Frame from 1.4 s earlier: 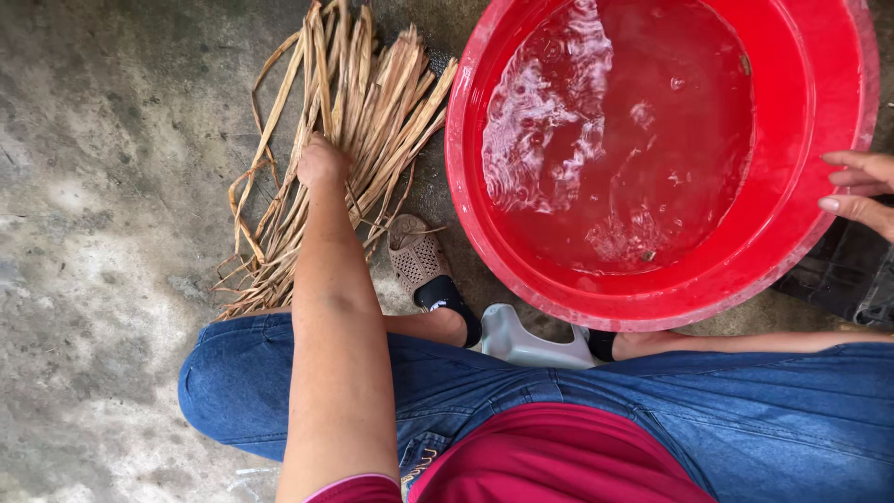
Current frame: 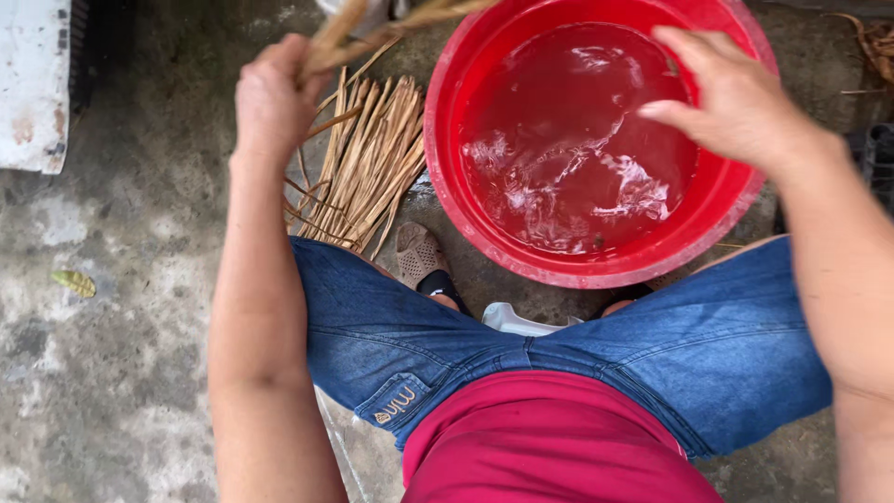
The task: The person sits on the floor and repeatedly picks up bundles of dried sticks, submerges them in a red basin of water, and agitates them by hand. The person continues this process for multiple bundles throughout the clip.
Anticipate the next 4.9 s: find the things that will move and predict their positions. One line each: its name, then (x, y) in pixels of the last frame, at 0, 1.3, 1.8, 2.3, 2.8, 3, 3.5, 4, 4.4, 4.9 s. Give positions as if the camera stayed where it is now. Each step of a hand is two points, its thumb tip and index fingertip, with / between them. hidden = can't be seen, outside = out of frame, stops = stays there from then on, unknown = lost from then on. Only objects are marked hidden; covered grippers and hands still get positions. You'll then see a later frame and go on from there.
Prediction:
bundle of dried stalks: (335, 35) (623, 78) (666, 79) (676, 159) (603, 126) (590, 130) (583, 140) (572, 125) (596, 124) (541, 157)
thin dried stalk: hidden (403, 100) (420, 34) (434, 25) (444, 1) (518, 5) stops
left hand: (326, 74)/(310, 63) (303, 161)/(301, 163) (232, 144)/(218, 143) (296, 197)/(274, 199) (239, 158)/(247, 171) (248, 151)/(233, 148) (474, 192)/(472, 178) (529, 163)/(520, 158) (555, 176)/(550, 211) (436, 163)/(443, 175)
right hand: (645, 122)/(660, 36) outside/(877, 63) outside/(881, 89) (743, 88)/(729, 87) (607, 186)/(613, 174) (589, 203)/(600, 178) (572, 225)/(570, 221) (543, 155)/(533, 167) (560, 150)/(544, 170) (690, 151)/(662, 152)

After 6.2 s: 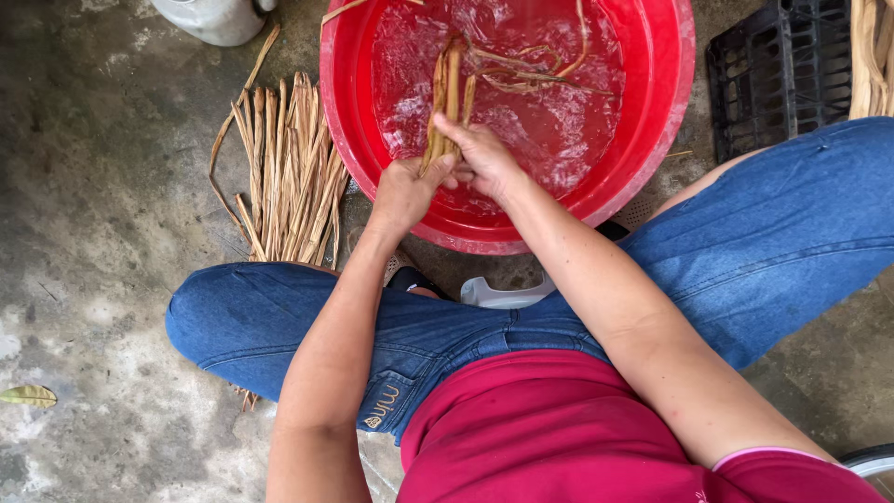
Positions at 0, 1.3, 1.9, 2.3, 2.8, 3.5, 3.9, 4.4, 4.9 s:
bundle of dried stalks: (454, 77) (431, 84) (434, 134) (410, 112) (367, 95) (479, 95) (416, 139) (453, 95) (430, 129)
left hand: (449, 160)/(449, 177) (408, 158)/(402, 142) (307, 165)/(323, 172) (199, 145)/(230, 155) (107, 159)/(154, 162) (442, 190)/(443, 192) (228, 154)/(256, 168) (458, 192)/(454, 193) (288, 162)/(309, 179)
right hand: (445, 111)/(442, 140) (457, 98)/(455, 128) (563, 77)/(547, 90) (626, 60)/(611, 64) (638, 61)/(616, 67) (467, 125)/(469, 122) (584, 95)/(570, 106) (448, 126)/(442, 130) (553, 102)/(558, 103)

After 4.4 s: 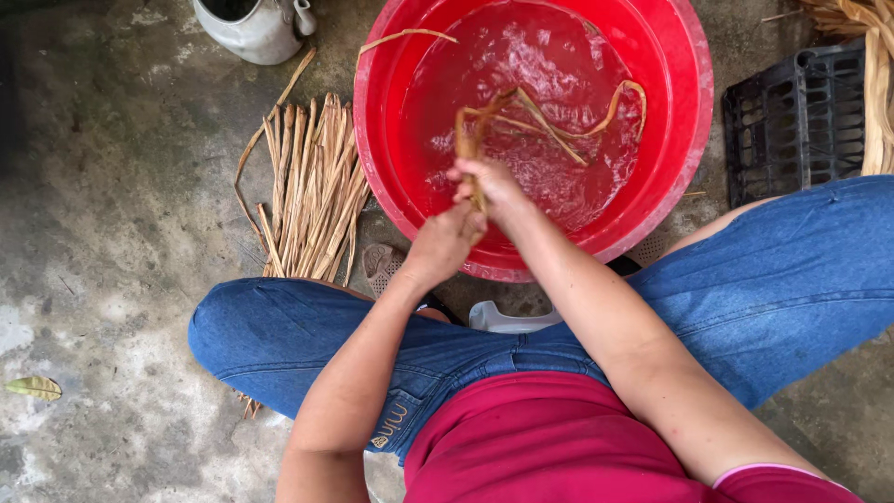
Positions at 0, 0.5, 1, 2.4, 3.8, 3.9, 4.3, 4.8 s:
bundle of dried stalks: (472, 126) (448, 156) (459, 170) (504, 174) (457, 153) (457, 149) (445, 155) (431, 153)
left hand: (472, 217)/(468, 217) (315, 181)/(333, 198) (388, 157)/(380, 152) (497, 202)/(498, 194) (458, 167)/(469, 178) (452, 164)/(464, 175) (454, 169)/(460, 173) (446, 172)/(445, 164)
right hand: (465, 153)/(459, 157) (566, 136)/(571, 137) (448, 192)/(448, 191) (539, 89)/(535, 106) (500, 123)/(494, 121) (485, 126)/(485, 127) (489, 121)/(487, 122) (522, 103)/(500, 123)

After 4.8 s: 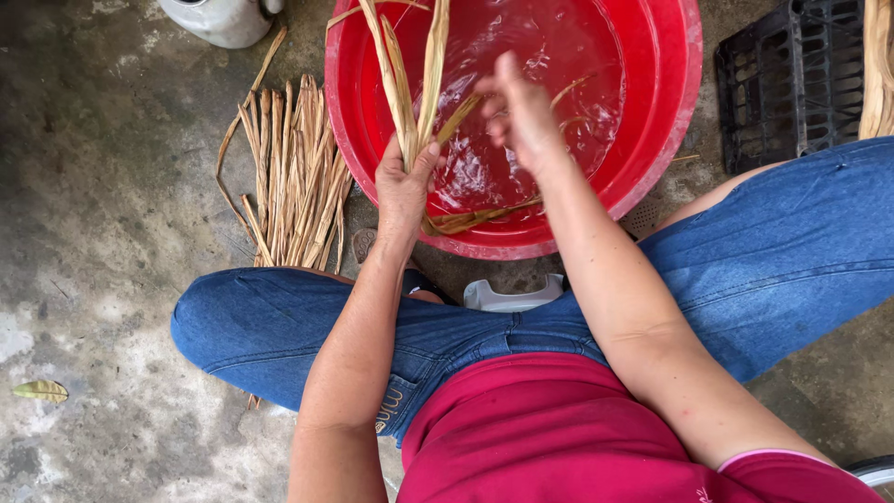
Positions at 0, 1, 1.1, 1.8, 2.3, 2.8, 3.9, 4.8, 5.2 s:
bundle of dried stalks: (416, 126) (437, 133) (447, 127) (456, 133) (472, 149) (451, 139) (435, 140) (476, 125) (561, 37)
left hand: (434, 146)/(432, 137) (452, 149)/(454, 160) (450, 147)/(454, 162) (444, 147)/(461, 159) (461, 163)/(465, 167) (454, 157)/(450, 154) (446, 149)/(445, 146) (474, 166)/(471, 173) (422, 135)/(381, 98)
right hand: (509, 65)/(487, 90) (547, 56)/(524, 70) (490, 81)/(482, 97) (507, 69)/(497, 75) (529, 57)/(521, 68) (450, 113)/(446, 123) (473, 92)/(469, 88) (463, 109)/(455, 93) outside

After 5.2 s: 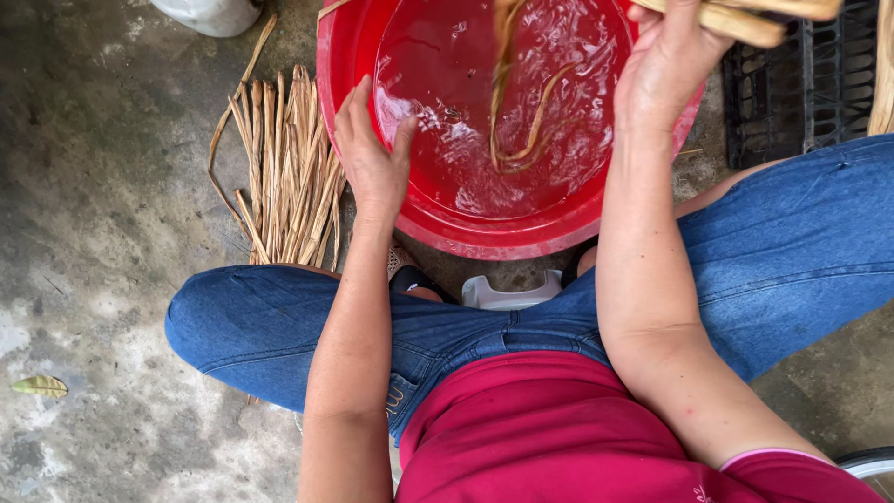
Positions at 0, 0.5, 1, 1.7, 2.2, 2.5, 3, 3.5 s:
bundle of dried stalks: (559, 21) (483, 119) (482, 66) (472, 105) (466, 92) (427, 76) (496, 101) (450, 71)
left hand: (416, 124)/(374, 86) (457, 168)/(451, 151) (449, 119)/(484, 135) (494, 167)/(498, 190) (367, 155)/(388, 175) (435, 133)/(449, 128) (482, 166)/(480, 163) (444, 140)/(449, 144)
right hand: outside (482, 179)/(502, 184) (486, 59)/(491, 57) (462, 120)/(459, 117) outside (483, 119)/(495, 83) (538, 140)/(546, 131) (453, 213)/(460, 216)

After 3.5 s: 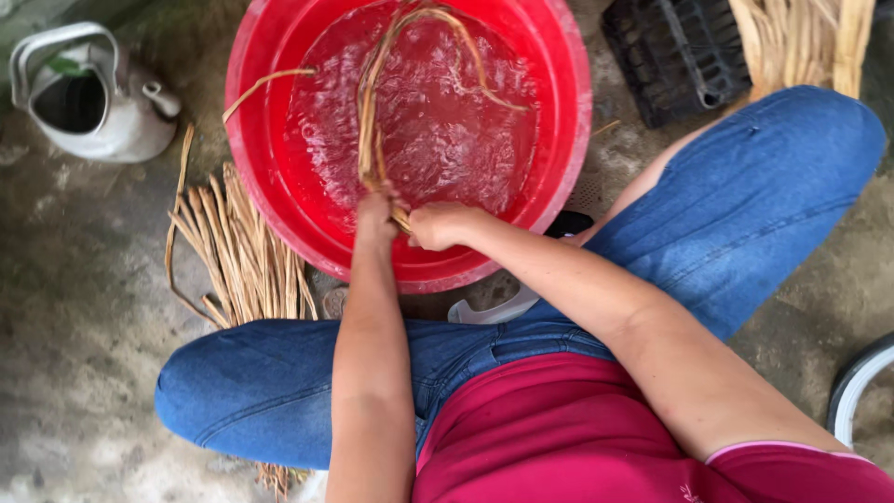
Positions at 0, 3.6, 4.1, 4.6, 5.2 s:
single dried stalk: hidden (192, 302) (183, 308) (262, 238) (262, 238)
left hand: (386, 175)/(392, 177) (114, 329)/(121, 316) (190, 412)/(187, 381) (257, 332)/(253, 339) (210, 259)/(168, 283)

